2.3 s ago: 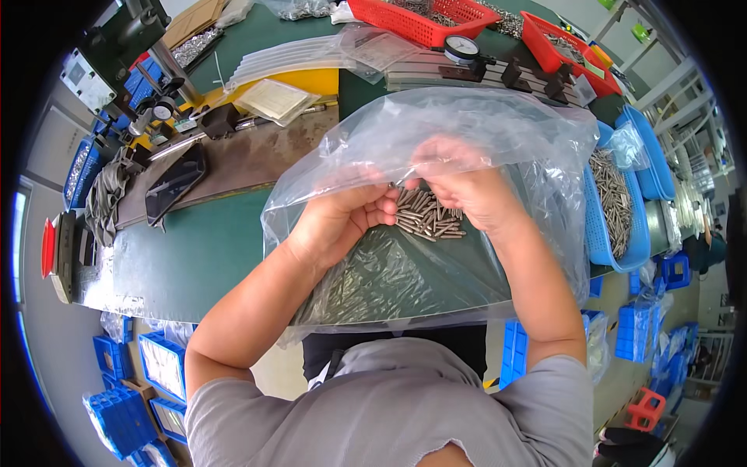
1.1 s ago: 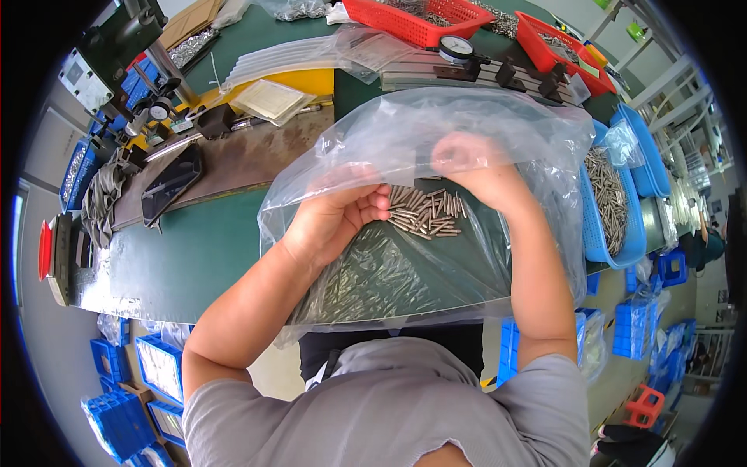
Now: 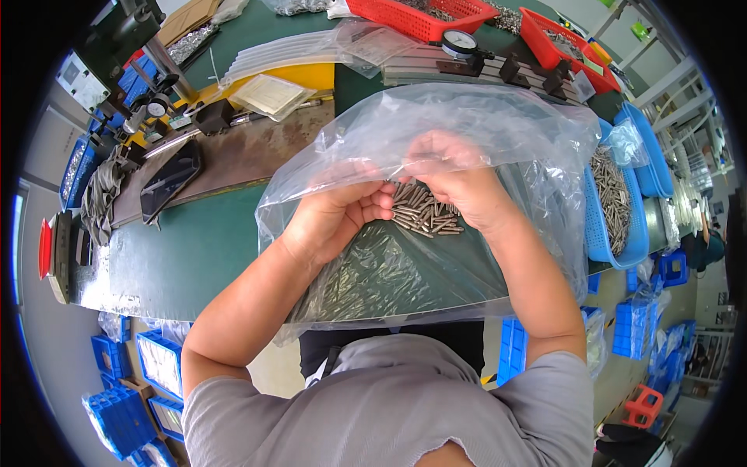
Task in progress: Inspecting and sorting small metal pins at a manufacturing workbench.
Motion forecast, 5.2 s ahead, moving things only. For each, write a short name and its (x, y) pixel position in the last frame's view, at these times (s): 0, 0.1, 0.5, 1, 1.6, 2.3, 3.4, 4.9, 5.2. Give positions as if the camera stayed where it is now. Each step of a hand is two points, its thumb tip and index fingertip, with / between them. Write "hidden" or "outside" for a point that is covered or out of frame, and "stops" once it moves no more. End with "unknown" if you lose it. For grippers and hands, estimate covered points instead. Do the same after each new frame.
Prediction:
small metal pin: (398, 175) (397, 178) (391, 178) (463, 236) (629, 166) hidden hidden hidden hidden
small metal pin: hidden hidden hidden hidden hidden hidden (396, 170) (396, 186) (393, 187)
right hand: (411, 165)/(408, 157) (408, 170)/(406, 160) (400, 174)/(397, 170) (486, 233)/(494, 223) (630, 164)/(629, 155) (442, 166)/(440, 158) (414, 163)/(410, 160) (405, 186)/(407, 176) (401, 183)/(402, 182)

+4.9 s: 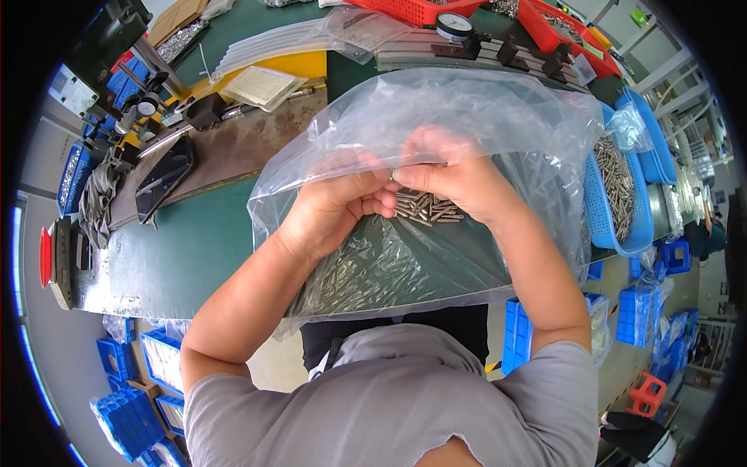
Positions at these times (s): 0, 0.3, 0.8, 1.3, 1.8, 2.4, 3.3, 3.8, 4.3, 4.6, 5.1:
small metal pin: hidden hidden hidden hidden (427, 163) (398, 164) hidden hidden hidden hidden hidden
small metal pin: hidden hidden hidden hidden hidden hidden hidden (419, 188) (419, 168) (400, 168) (391, 169)
left hand: (381, 170)/(389, 172) (380, 171)/(391, 173) (371, 166)/(379, 162) (364, 160)/(375, 159) (374, 165)/(382, 164) (377, 169)/(387, 166) (367, 162)/(378, 163) (369, 163)/(379, 163) (375, 169)/(383, 166) (378, 170)/(388, 167) (373, 168)/(385, 165)
right hand: (401, 174)/(403, 163) (396, 171)/(397, 170) (462, 113)/(449, 112) (446, 180)/(443, 164) (435, 154)/(429, 150) (412, 161)/(405, 153) (439, 155)/(432, 147) (426, 193)/(420, 180) (427, 161)/(425, 150) (416, 160)/(413, 150) (404, 171)/(402, 163)

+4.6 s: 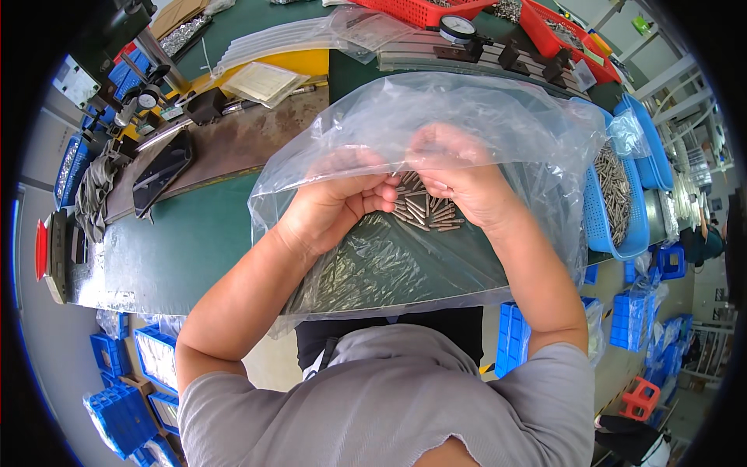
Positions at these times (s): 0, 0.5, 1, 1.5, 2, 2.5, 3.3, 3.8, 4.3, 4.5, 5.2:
left hand: (378, 169)/(388, 166) (372, 167)/(384, 164) (373, 165)/(383, 164) (372, 164)/(380, 164) (377, 167)/(386, 166) (379, 169)/(390, 170) (374, 167)/(383, 166) (374, 166)/(383, 166) (386, 176)/(393, 174) (391, 179)/(398, 178) (386, 169)/(397, 167)
right hand: (416, 159)/(413, 150) (404, 171)/(402, 162) (461, 127)/(449, 121) (440, 185)/(439, 168) (433, 168)/(434, 159) (406, 172)/(405, 160) (439, 181)/(441, 171) (439, 176)/(440, 167) (419, 180)/(416, 179) (411, 182)/(414, 183) (410, 169)/(405, 165)

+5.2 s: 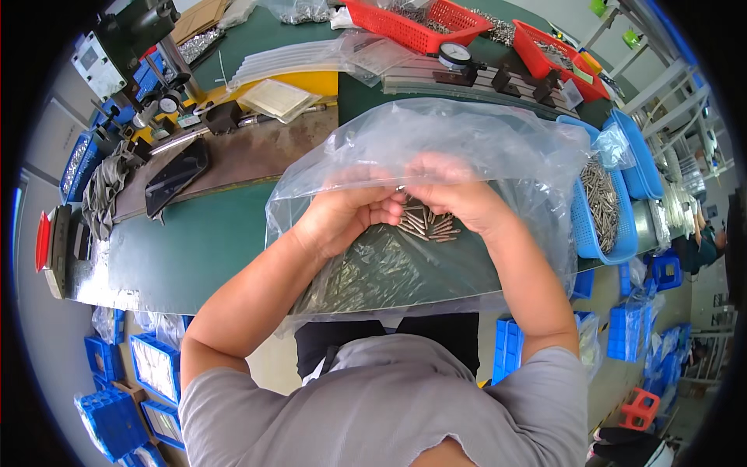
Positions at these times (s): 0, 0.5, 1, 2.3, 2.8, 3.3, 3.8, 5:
small metal pin: (402, 188) (466, 217) (611, 173) hidden hidden hidden hidden hidden
left hand: (388, 184)/(398, 182) (374, 184)/(380, 181) (376, 183)/(381, 180) (383, 181)/(391, 182) (382, 184)/(390, 184) unknown
right hand: (410, 183)/(405, 180) (489, 216)/(494, 211) (615, 180)/(614, 170) (463, 189)/(458, 172) (443, 205)/(442, 197) (431, 204)/(430, 199) (453, 185)/(445, 173) (421, 195)/(422, 185)

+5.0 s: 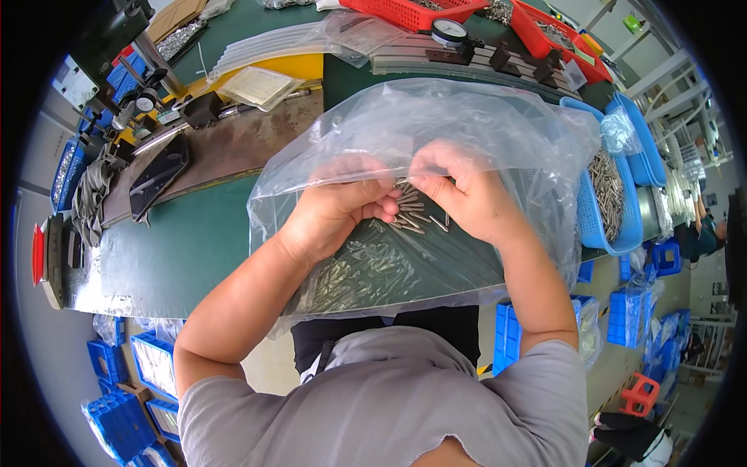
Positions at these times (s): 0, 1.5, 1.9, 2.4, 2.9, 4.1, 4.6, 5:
small metal ring gauge: (396, 183) hidden hidden hidden (381, 145) (412, 181) (417, 182) (421, 181)
small metal pin: hidden hidden hidden hidden (463, 103) (418, 180) (415, 192) (434, 168)
left hand: (384, 180)/(389, 177) (369, 154)/(376, 160) (345, 181)/(348, 174) (307, 111)/(308, 109) (362, 132)/(367, 133) (400, 175)/(404, 176) (406, 179)/(410, 179) (406, 180)/(408, 177)
right hand: (417, 181)/(419, 171) (453, 206)/(454, 198) (476, 146)/(481, 142) (476, 97)/(473, 105) (474, 97)/(469, 100) (432, 177)/(435, 176) (428, 180)/(428, 182) (452, 156)/(445, 159)

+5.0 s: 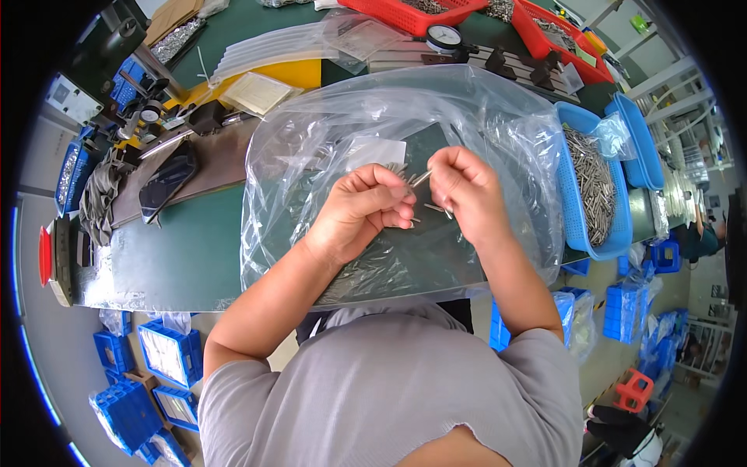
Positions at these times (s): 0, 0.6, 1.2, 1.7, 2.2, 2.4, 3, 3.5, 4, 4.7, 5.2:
small metal ring gauge: (409, 189) (405, 190) (411, 205) (408, 201) (410, 201) (409, 198) (397, 185) (406, 203) (404, 201) (390, 183) hidden
small metal pin: (447, 212) (444, 210) (424, 206) (412, 201) (414, 202) (450, 184) hidden hidden hidden hidden hidden
small metal pin: (433, 208) (433, 208) (433, 208) (433, 208) (433, 208) (433, 208) (415, 217) (420, 202) (408, 201) hidden hidden
left hand: (395, 189)/(397, 185) (393, 185)/(395, 185) (402, 198)/(406, 196) (398, 196)/(402, 196) (400, 195)/(407, 198) (400, 193)/(404, 195) (387, 181)/(393, 181) (399, 195)/(403, 196) (398, 198)/(403, 199) (379, 178)/(385, 179) unknown
right hand: (438, 166)/(431, 168) (454, 217)/(459, 209) (439, 208)/(447, 205) (420, 200)/(424, 205) (423, 196)/(423, 198) (467, 172)/(459, 178) (427, 226)/(435, 219) (442, 199)/(444, 198) (415, 203)/(417, 207) (428, 184)/(424, 175) (425, 194)/(429, 186)

